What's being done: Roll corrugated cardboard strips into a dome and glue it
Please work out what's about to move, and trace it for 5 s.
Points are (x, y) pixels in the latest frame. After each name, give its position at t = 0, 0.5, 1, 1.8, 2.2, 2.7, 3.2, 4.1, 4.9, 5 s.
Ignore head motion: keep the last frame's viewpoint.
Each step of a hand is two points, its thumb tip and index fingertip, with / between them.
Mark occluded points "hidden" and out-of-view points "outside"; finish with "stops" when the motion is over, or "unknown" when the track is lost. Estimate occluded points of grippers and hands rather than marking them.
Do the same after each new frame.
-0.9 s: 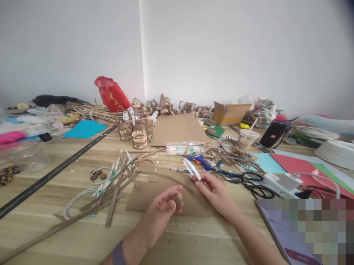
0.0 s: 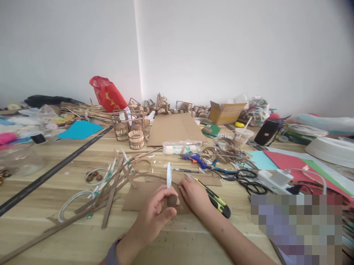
rolled corrugated cardboard coil: (172, 200) (179, 210) (179, 220) (165, 256) (166, 242) (169, 229) (160, 229) (180, 246) (181, 237) (183, 234)
white double-sided tape roll: (169, 176) (177, 183) (186, 194) (198, 238) (194, 226) (189, 215) (187, 216) (188, 224) (183, 205) (180, 203)
short cardboard strip: (157, 177) (218, 143) hidden hidden hidden hidden hidden hidden hidden hidden
left hand: (175, 209)/(179, 200) (182, 223)/(186, 211) (175, 232)/(189, 223) outside (158, 260)/(177, 251) (166, 237)/(179, 232) (154, 233)/(166, 240) outside/(189, 255) (192, 259)/(190, 240) (195, 254)/(189, 234)
right hand: (181, 187)/(180, 190) (217, 156)/(218, 158) (185, 189)/(185, 174) (207, 223)/(207, 236) (206, 216)/(203, 230) (197, 216)/(192, 222) (201, 219)/(199, 227) (192, 230)/(192, 233) (192, 204)/(186, 201) (192, 203)/(184, 200)

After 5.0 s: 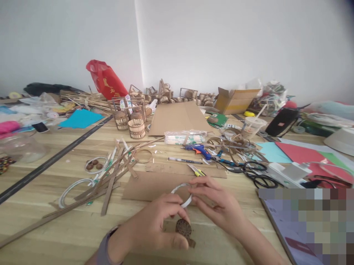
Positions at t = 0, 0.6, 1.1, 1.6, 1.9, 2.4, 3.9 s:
rolled corrugated cardboard coil: (183, 229) (184, 219) (181, 213) (182, 217) (185, 219) (180, 210) (184, 205)
white double-sided tape roll: (181, 197) (179, 188) (173, 185) (174, 187) (175, 191) (169, 187) (191, 185)
small white piece of tape: hidden hidden hidden (192, 185) (191, 194) (179, 187) hidden
left hand: (196, 254)/(191, 228) (192, 236)/(187, 215) (187, 225)/(183, 211) (188, 232)/(183, 216) (191, 235)/(186, 219) (190, 223)/(186, 209) (192, 217)/(188, 199)
right hand: (195, 196)/(186, 193) (203, 189)/(199, 192) (204, 184)/(196, 180) (197, 188)/(190, 191) (199, 190)/(197, 196) (214, 173)/(215, 179) (192, 201)/(190, 200)

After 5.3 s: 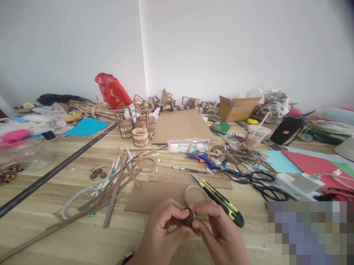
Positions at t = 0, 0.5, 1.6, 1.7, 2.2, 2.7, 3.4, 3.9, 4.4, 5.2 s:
rolled corrugated cardboard coil: (189, 217) (189, 219) (183, 212) (183, 212) (183, 213) (184, 215) (183, 214) (182, 211) (185, 213) (183, 215)
small white piece of tape: hidden (191, 219) (185, 206) (185, 207) (185, 207) (186, 209) (186, 209) (185, 207) (189, 210) hidden
left hand: (195, 231)/(189, 225) (185, 217)/(190, 219) (184, 208)/(180, 207) (184, 207)/(180, 207) (185, 209)/(179, 206) (185, 211)/(180, 208) (184, 210)/(179, 207) (186, 208)/(179, 205) (189, 210)/(183, 211) (186, 210)/(180, 207)
right hand: (195, 220)/(195, 215) (191, 223)/(192, 223) (192, 214)/(191, 215) (191, 214)/(190, 216) (192, 214)/(192, 218) (193, 215)/(194, 218) (194, 215)/(193, 214) (192, 211)/(192, 213) (194, 213)/(198, 219) (194, 203)/(194, 210)

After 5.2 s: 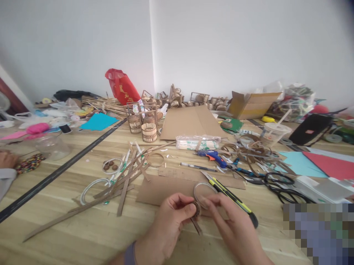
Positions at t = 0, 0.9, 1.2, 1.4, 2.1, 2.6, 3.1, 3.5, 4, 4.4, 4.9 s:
rolled corrugated cardboard coil: (195, 211) (188, 200) (186, 200) (186, 200) (192, 208) (194, 212) (194, 217) (196, 221) (199, 220) (175, 195) (153, 174)
left hand: (199, 206)/(192, 203) (191, 196)/(184, 193) (188, 196)/(182, 192) (189, 197)/(182, 193) (194, 205)/(186, 199) (197, 212)/(188, 205) (203, 219)/(192, 216) (198, 214)/(198, 210) (201, 223)/(204, 221) (183, 202)/(180, 194) (159, 175)/(157, 173)
right hand: (207, 200)/(206, 207) (197, 218)/(191, 219) (196, 222)/(192, 234) (200, 223)/(193, 234) (209, 215)/(203, 217) (209, 215)/(202, 218) (207, 214)/(206, 225) (202, 225)/(194, 207) (198, 221)/(199, 219) (205, 217)/(201, 203) (201, 214)/(195, 215)

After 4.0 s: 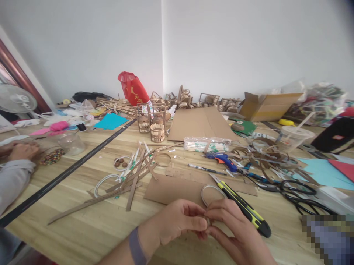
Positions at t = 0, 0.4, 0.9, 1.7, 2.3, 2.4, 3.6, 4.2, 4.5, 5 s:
rolled corrugated cardboard coil: (207, 222) (183, 196) (161, 173) (166, 176) (170, 178) (172, 178) (216, 229) (206, 220) (202, 216) (203, 217)
long corrugated cardboard strip: hidden hidden (137, 172) (195, 191) (277, 187) (280, 188) (273, 251) (234, 235) (232, 229) (268, 246)
left hand: (208, 224)/(212, 224) (190, 202)/(188, 195) (167, 175)/(165, 172) unknown
right hand: (206, 223)/(206, 221) (212, 219)/(209, 205) (208, 217)/(202, 217) (209, 248)/(193, 224) (309, 179)/(292, 169) (315, 177)/(305, 168) (234, 210)/(216, 205) (216, 230)/(206, 214) (212, 221)/(207, 222) (210, 219)/(206, 219)

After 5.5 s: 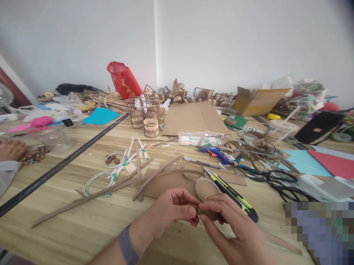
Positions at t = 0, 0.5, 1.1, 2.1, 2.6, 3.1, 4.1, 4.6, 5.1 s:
rolled corrugated cardboard coil: (196, 211) (197, 212) (195, 211) (196, 209) (196, 205) (197, 223) (202, 207) (199, 211) (198, 202)
long corrugated cardboard strip: (260, 233) (257, 229) (255, 227) (228, 201) (235, 200) (231, 197) (242, 206) (229, 209) (222, 210)
left hand: (198, 213)/(196, 206) (200, 215)/(197, 206) (201, 214)/(195, 204) (204, 220)/(204, 210) (204, 222)/(202, 204) (197, 238)/(204, 223) (194, 205)/(206, 217) (192, 205)/(202, 210) (194, 200)/(194, 196)
right hand: (203, 212)/(199, 213) (202, 214)/(196, 214) (199, 213)/(195, 209) (209, 217)/(198, 206) (211, 212)/(197, 203) (209, 223)/(197, 215) (226, 231)/(202, 213) (217, 221)/(203, 215) (209, 210)/(199, 206)

